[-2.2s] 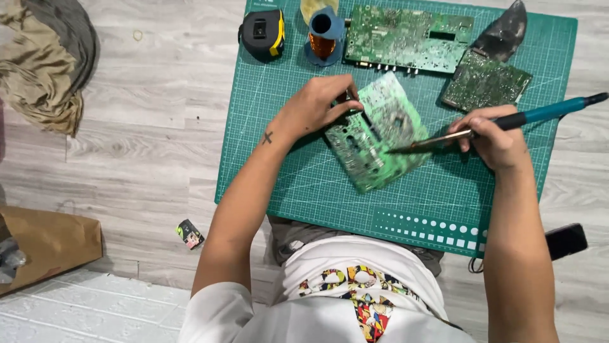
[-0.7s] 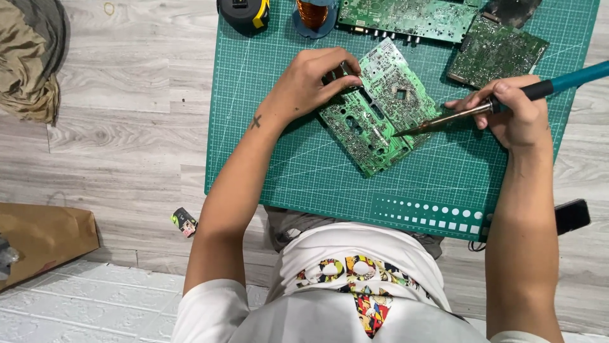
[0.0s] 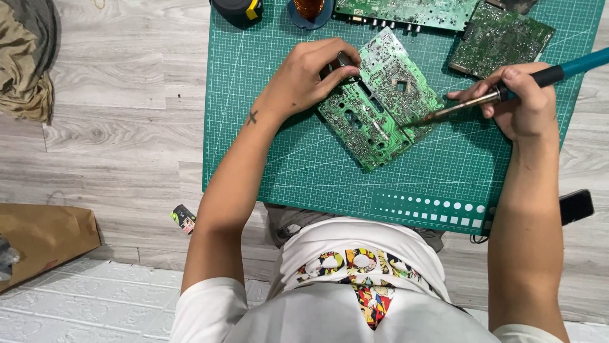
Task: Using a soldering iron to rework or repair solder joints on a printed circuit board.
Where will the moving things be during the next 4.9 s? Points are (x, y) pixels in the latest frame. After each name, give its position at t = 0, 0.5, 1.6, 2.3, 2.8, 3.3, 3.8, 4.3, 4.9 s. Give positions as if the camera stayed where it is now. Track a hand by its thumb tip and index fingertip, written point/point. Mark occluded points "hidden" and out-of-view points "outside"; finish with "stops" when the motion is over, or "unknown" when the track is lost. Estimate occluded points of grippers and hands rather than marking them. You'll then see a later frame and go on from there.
teal soldering iron: (509, 89) (512, 91) (493, 98) (489, 108) (484, 119) (477, 120) stops
light green slotted circuit board: (381, 100) (383, 100) (385, 115) (371, 125) (372, 124) (371, 121) stops
curved metal tweezers: (344, 64) (349, 59) (353, 74) (355, 75) (354, 75) (352, 70) stops
left hand: (359, 72)/(357, 64) (359, 67)/(366, 54) (365, 81)/(364, 79) (359, 83)/(365, 73) (362, 86)/(358, 81) (363, 85)/(360, 77) stops
right hand: (499, 72)/(479, 94) (506, 72)/(486, 92) (489, 89)/(471, 101) (486, 99)/(461, 106) (459, 124)/(447, 120) stops

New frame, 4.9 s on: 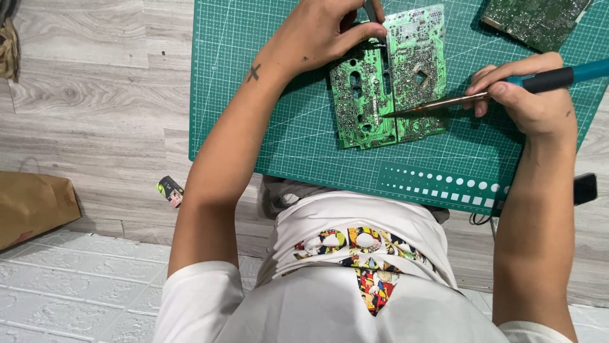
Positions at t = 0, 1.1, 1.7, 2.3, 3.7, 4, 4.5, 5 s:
teal soldering iron: (511, 87) (527, 85) (525, 77) (523, 82) (526, 82) (528, 83) (521, 79) (517, 84)
right hand: (487, 90)/(473, 89) (492, 88)/(475, 92) (500, 77)/(480, 83) (497, 83)/(480, 87) (492, 84)/(473, 85) (493, 86)/(475, 89) (491, 76)/(473, 82) (490, 86)/(473, 87)

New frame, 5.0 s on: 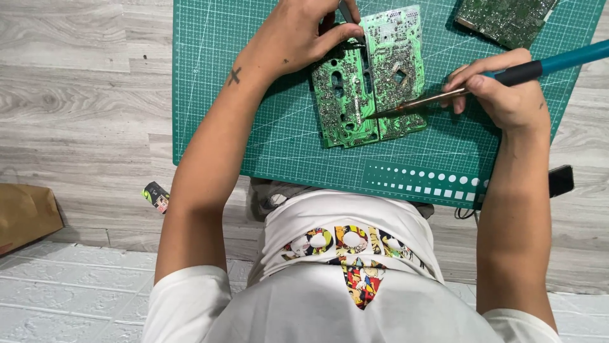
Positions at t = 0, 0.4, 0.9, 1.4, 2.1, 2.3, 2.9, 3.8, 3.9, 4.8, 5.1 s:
teal soldering iron: (490, 81) (499, 76) (498, 75) (498, 78) (508, 73) (537, 52) (500, 131) (496, 158) (492, 161) (487, 165) (482, 168)
light green slotted circuit board: (368, 78) (369, 78) (371, 80) (371, 80) (370, 78) (360, 80) (360, 100) (393, 98) stops
curved metal tweezers: (346, 14) (347, 14) (348, 18) (348, 20) (340, 17) (330, 53) (307, 142) (348, 155) (345, 162) (359, 139) (361, 138)
left hand: (358, 33)/(353, 22) (358, 33)/(355, 23) (357, 31)/(353, 25) (359, 32)/(354, 26) (352, 36)/(344, 23) (339, 51)/(320, 38) (331, 139)/(311, 136) (367, 156)/(349, 154) (362, 157)/(350, 155) (358, 144)/(358, 140) (355, 143)/(357, 143)
right hand: (465, 83)/(450, 85) (486, 71)/(464, 78) (476, 69)/(456, 78) (480, 72)/(459, 83) (489, 66)/(468, 79) (543, 39)/(512, 41) (476, 123)/(476, 104) (475, 148)/(469, 133) (472, 153)/(464, 137) (464, 156)/(457, 143) (460, 161)/(451, 147)

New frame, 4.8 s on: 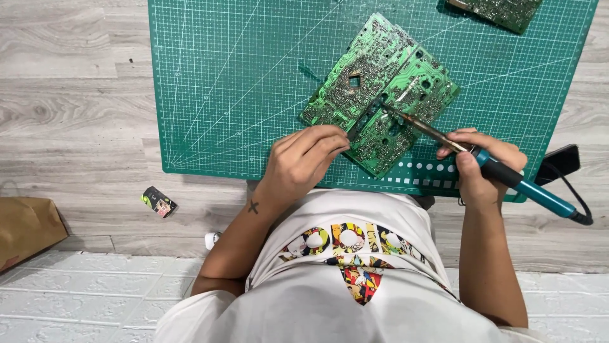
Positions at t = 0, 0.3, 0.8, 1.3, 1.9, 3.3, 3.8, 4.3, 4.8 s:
teal soldering iron: (482, 158) (477, 162) (484, 156) (480, 158) (487, 155) (495, 149) (513, 141) (523, 101) (509, 107)
light green slotted circuit board: (379, 96) (379, 96) (379, 96) (378, 95) (378, 95) (368, 83) (365, 78) (365, 64) (355, 66)
curved metal tweezers: (346, 140) (348, 139) (342, 145) (341, 145) (347, 137) (319, 126) (310, 114) (319, 51) (323, 54)
left hand: (346, 145)/(345, 141) (343, 145)/(344, 145) (340, 150)/(339, 148) (340, 148)/(336, 149) (335, 142)/(336, 145) (325, 122)/(324, 127) (318, 113)/(318, 112) (316, 55)/(326, 42) (326, 65)/(331, 56)
right hand: (457, 151)/(450, 136) (453, 156)/(445, 141) (461, 148)/(453, 130) (456, 148)/(449, 135) (464, 149)/(455, 132) (472, 139)/(463, 121) (500, 131)/(481, 118) (483, 91)/(477, 91) (464, 115)/(452, 120)

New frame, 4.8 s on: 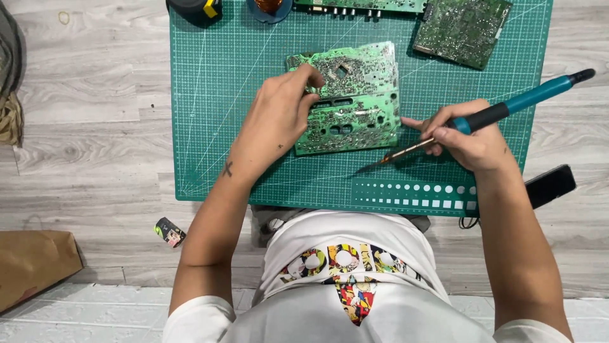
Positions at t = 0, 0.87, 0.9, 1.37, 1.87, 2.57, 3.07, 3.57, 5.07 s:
teal soldering iron: (468, 124) (468, 92) (468, 93) (468, 107) (472, 111) (468, 110) (473, 115) (470, 115) (466, 108)
light green slotted circuit board: (344, 99) (363, 130) (363, 130) (363, 127) (363, 127) (363, 127) (363, 127) (363, 127) (341, 101)
curved metal tweezers: (311, 90) (359, 83) (359, 83) (300, 63) (305, 62) (305, 62) (309, 62) (302, 57) (328, 92)
left hand: (315, 98)/(318, 91) (358, 90)/(373, 79) (360, 90)/(377, 79) (302, 62)/(294, 66) (350, 108)/(351, 97) (413, 181)/(413, 184) (300, 59)/(296, 52) (300, 66)/(298, 65) (329, 89)/(309, 92)
right hand: (432, 133)/(425, 138) (430, 95)/(427, 103) (429, 93)/(428, 102) (434, 106)/(430, 106) (438, 110)/(433, 113) (440, 110)/(433, 113) (446, 113)/(439, 117) (443, 115)/(436, 119) (437, 106)/(429, 103)

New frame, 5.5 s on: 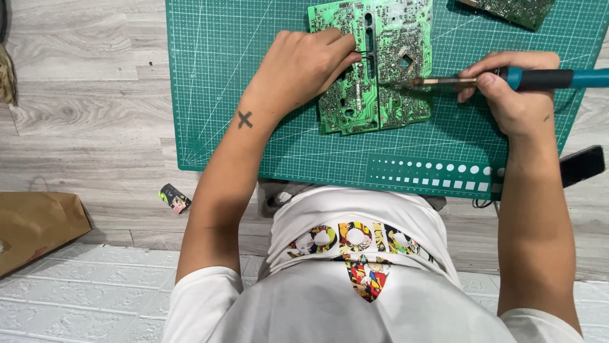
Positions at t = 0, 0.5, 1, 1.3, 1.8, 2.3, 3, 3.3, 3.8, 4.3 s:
light green slotted circuit board: (372, 65) (372, 65) (373, 65) (373, 65) (372, 67) (380, 85) stops
curved metal tweezers: (358, 54) (357, 54) (350, 44) (336, 10) (356, 28) (366, 47) (355, 36) (354, 38) stops
left hand: (357, 53)/(335, 55) (356, 53)/(337, 54) (347, 41)/(334, 42) (330, 13)/(320, 15) (356, 30)/(341, 30) (368, 48)/(351, 44) (352, 36)/(341, 37) stops
right hand: (474, 76)/(463, 74) (474, 76)/(463, 74) (475, 76)/(463, 76) (473, 77)/(462, 75) (471, 78)/(460, 77) (470, 81)/(459, 77) (467, 82)/(456, 82) (466, 84)/(455, 83) stops

